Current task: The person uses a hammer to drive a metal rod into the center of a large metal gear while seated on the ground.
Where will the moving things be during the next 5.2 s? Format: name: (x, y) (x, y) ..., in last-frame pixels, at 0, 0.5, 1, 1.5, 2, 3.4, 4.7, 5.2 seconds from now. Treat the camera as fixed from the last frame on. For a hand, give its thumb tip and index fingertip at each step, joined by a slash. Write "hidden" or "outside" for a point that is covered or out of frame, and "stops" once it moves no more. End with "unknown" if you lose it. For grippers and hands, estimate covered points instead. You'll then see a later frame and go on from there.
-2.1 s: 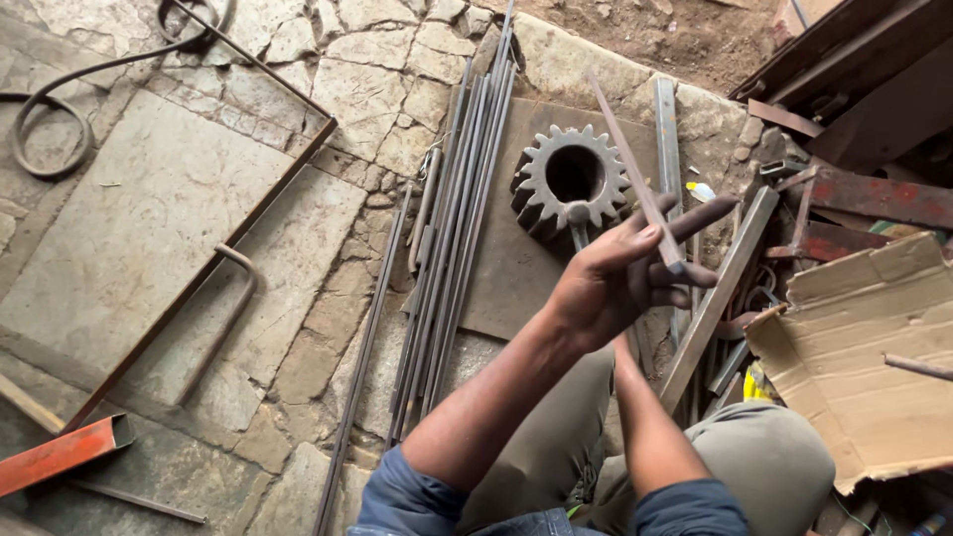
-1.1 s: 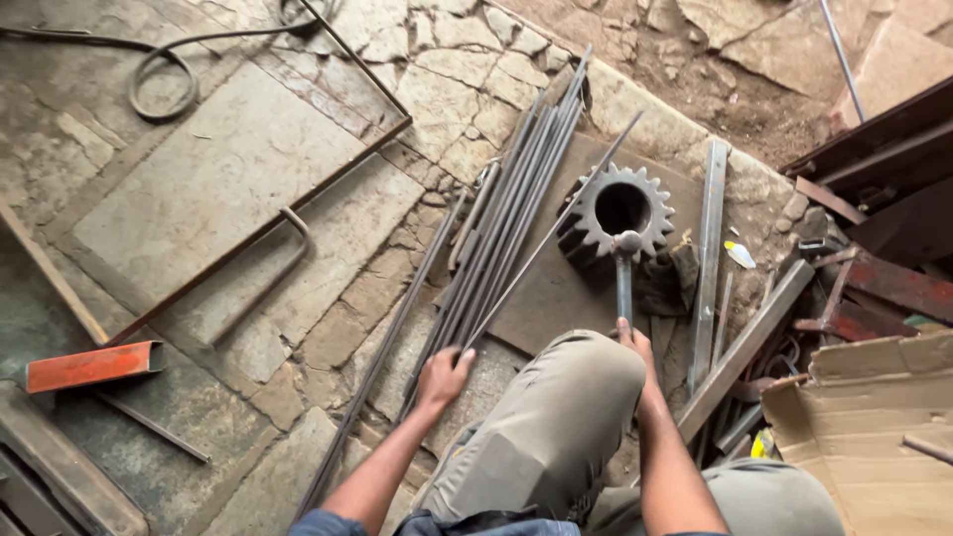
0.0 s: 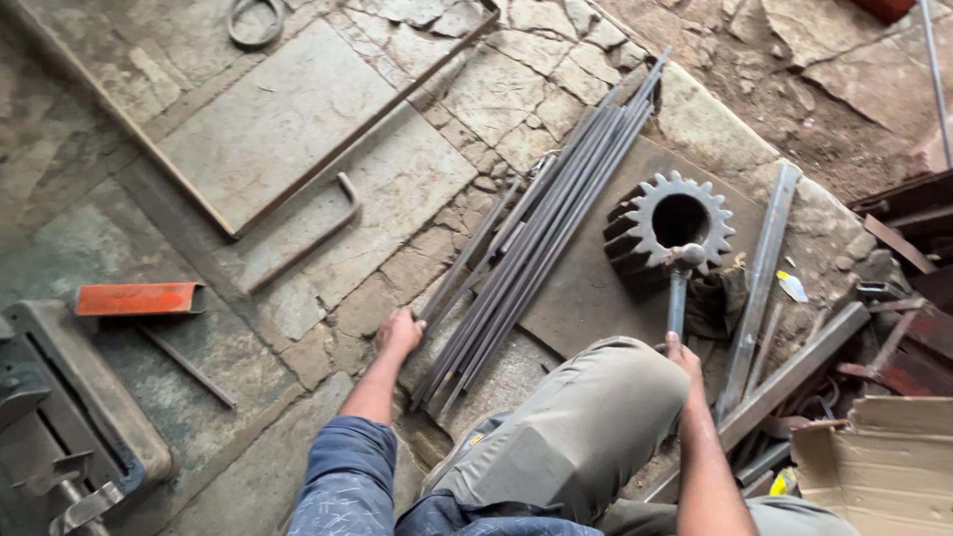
thin square steel rod: (418, 323) (417, 331) (395, 317) (505, 298) (488, 324) (839, 230) (673, 233) (616, 247)
hammer with dark steel handle: (677, 298) (672, 301) (670, 300) (687, 308) (721, 282) (686, 279) (684, 294) (756, 220)
left hand: (423, 322)/(410, 316) (426, 330)/(408, 316) (399, 320)/(390, 310) (512, 295)/(510, 290) (532, 313)/(528, 305) (839, 296)/(868, 303) (651, 267)/(637, 288) (562, 304)/(554, 322)
right hand: (670, 329)/(655, 347) (667, 334)/(652, 352) (665, 336)/(653, 352) (680, 341)/(661, 355) (713, 325)/(701, 328) (662, 333)/(676, 323) (680, 332)/(661, 354) (727, 275)/(700, 284)

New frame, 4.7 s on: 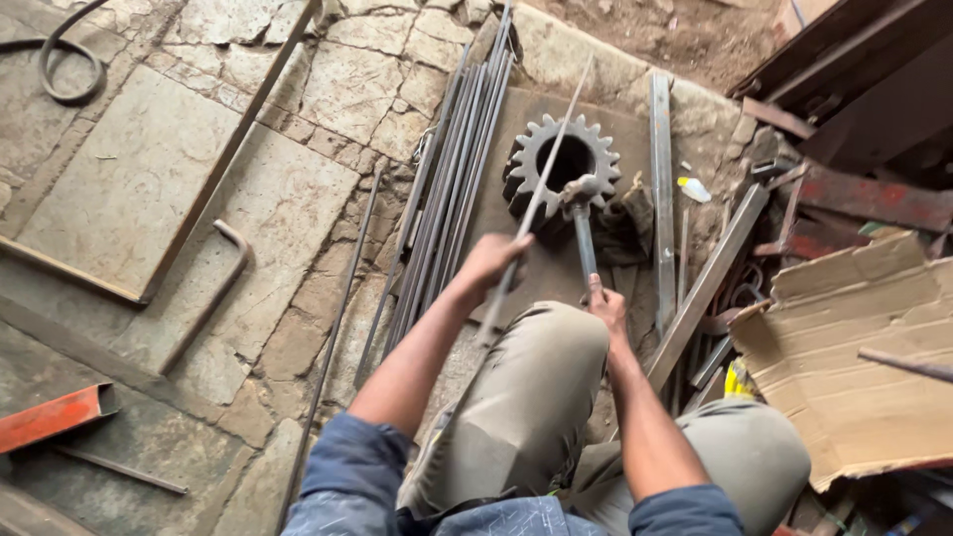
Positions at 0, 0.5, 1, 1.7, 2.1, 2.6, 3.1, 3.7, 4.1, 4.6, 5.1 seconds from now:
thin square steel rod: (542, 189) (506, 216) (515, 214) (631, 151) (625, 148) (509, 214) (457, 303) (443, 97) (468, 99) (607, 210) (654, 180)
hammer with dark steel handle: (585, 238) (610, 151) (600, 237) (596, 208) (593, 204) (605, 211) (578, 185) (586, 234) (588, 239) (593, 274) (590, 218)
left hand: (530, 233)/(526, 257) (474, 291)/(473, 312) (492, 291)/(496, 310) (625, 176)/(658, 191) (621, 165)/(654, 191) (489, 258)/(486, 268) (435, 342)/(437, 355) (448, 169)/(462, 180) (516, 87)/(515, 75) (604, 239)/(610, 196) (655, 205)/(686, 223)
right hand: (593, 276)/(585, 303) (602, 214)/(586, 229) (600, 270)/(603, 294) (577, 294)/(596, 291) (586, 285)/(592, 294) (607, 257)/(594, 282) (586, 213)/(589, 233) (589, 272)/(596, 291) (588, 277)/(591, 296) (587, 278)/(590, 296) (607, 278)/(612, 257)

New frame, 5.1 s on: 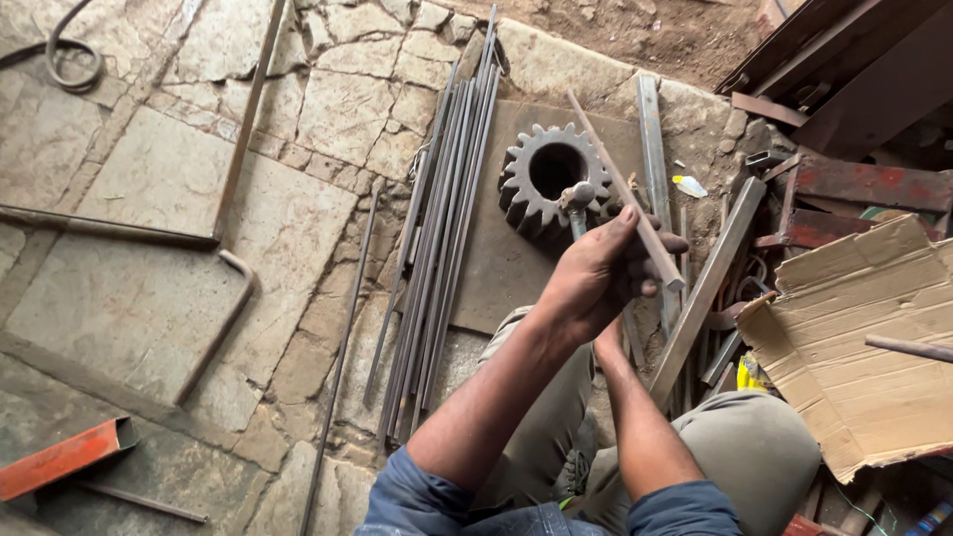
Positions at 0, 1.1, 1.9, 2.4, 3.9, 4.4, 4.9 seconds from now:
thin square steel rod: (621, 185) (501, 226) (471, 283) (454, 328) (307, 213) (219, 236) (277, 206)
hammer with dark steel handle: (579, 226) (599, 216) (613, 136) (628, 82) (597, 203) (594, 191) (626, 138)
left hand: (623, 207)/(655, 223) (478, 271)/(470, 276) (439, 352)/(433, 353) (426, 386)/(423, 387) (316, 230)/(330, 229) (232, 251)/(263, 257) (277, 242)/(305, 238)
right hand: (600, 283)/(603, 263) (601, 259)/(590, 286) (614, 194)/(607, 208) (622, 152)/(608, 170) (598, 229)/(614, 244) (601, 225)/(606, 245) (637, 179)/(616, 184)

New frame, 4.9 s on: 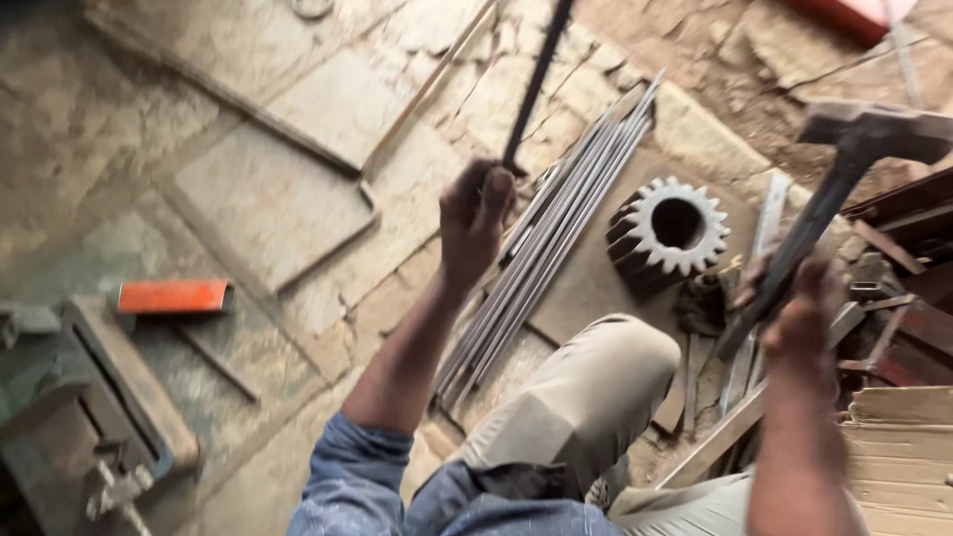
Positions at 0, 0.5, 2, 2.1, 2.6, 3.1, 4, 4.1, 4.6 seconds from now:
thin square steel rod: (512, 149) (604, 193) (579, 261) (557, 281) (602, 255) (684, 253) (779, 224) (780, 222) (805, 220)
hammer with dark steel handle: (816, 216) outside hidden hidden hidden hidden hidden hidden hidden
hammer with shiny chrome handle: hidden hidden (670, 372) (654, 363) (655, 377) (655, 381) (642, 413) stops
left hand: (501, 177)/(513, 184) (590, 224)/(588, 230) (522, 305)/(514, 307) (521, 310)/(512, 316) (610, 264)/(606, 274) (697, 257)/(708, 263) (790, 281)/(809, 300) (793, 276)/(810, 296) (822, 251)/(830, 292)
right hand: (816, 254)/(780, 254) outside (664, 355)/(654, 364) (650, 356)/(640, 365) (650, 358)/(642, 368) (648, 352)/(643, 360) (658, 334)/(648, 324) (663, 334)/(659, 321) (665, 336)/(657, 327)

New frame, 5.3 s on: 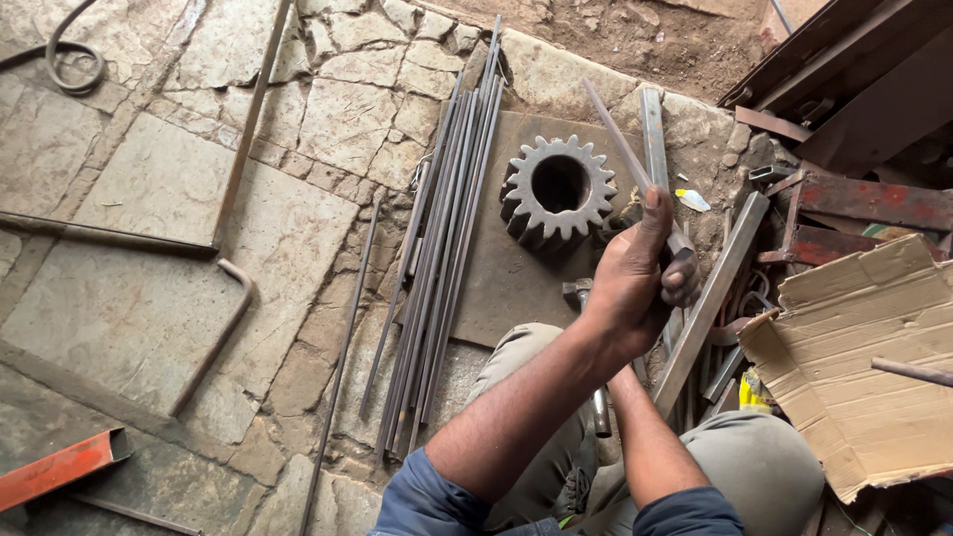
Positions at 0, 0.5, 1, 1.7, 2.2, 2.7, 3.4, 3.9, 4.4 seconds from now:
thin square steel rod: (633, 167) (517, 236) (503, 234) (426, 307) (415, 289) (405, 271) stops
thin square steel rod: (338, 365) (338, 365) (338, 365) (338, 365) (351, 389) (345, 385) (420, 300) (536, 224) (556, 232)
hammer with shiny chrome handle: (593, 357) (614, 279) (572, 201) (609, 245) (607, 294) (626, 277) (621, 281) (625, 280) (629, 278)
left hand: (650, 195)/(665, 253) (488, 294)/(485, 310) (465, 307)/(464, 321) (426, 346)/(418, 346) (395, 356)/(382, 349) (350, 392)/(333, 385) (437, 309)/(433, 298) (488, 298)/(481, 291) (519, 298)/(527, 303)
right hand: (576, 298)/(570, 301) (609, 286)/(602, 290) (570, 218)/(580, 205) (583, 261)/(586, 252) (571, 283)/(563, 270) (647, 266)/(633, 258) (643, 256)/(629, 282) (646, 254)/(630, 276) (650, 252)/(630, 266)

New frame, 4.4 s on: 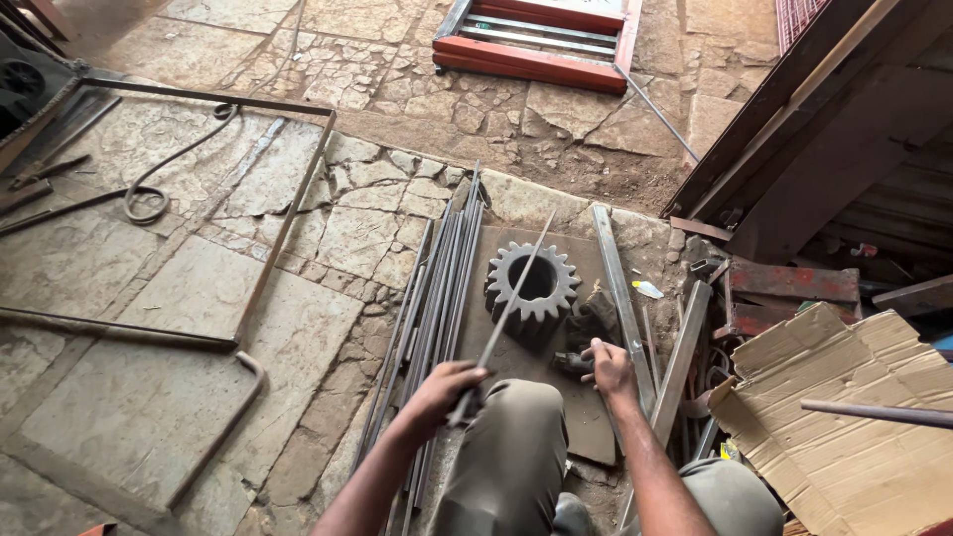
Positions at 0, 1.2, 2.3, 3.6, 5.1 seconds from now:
thin square steel rod: (506, 313) (572, 312) (577, 299) (583, 292) (582, 282)
hammer with shiny chrome handle: (584, 363) (589, 382) (590, 394) (592, 380) (569, 365)
left hand: (481, 372)/(490, 380) (580, 376)/(599, 353) (589, 365)/(612, 334) (601, 345)/(622, 324) (589, 302)/(617, 328)
right hand: (597, 338)/(585, 354) (599, 339)/(586, 354) (590, 357)/(591, 366) (603, 350)/(597, 361) (587, 365)/(591, 347)

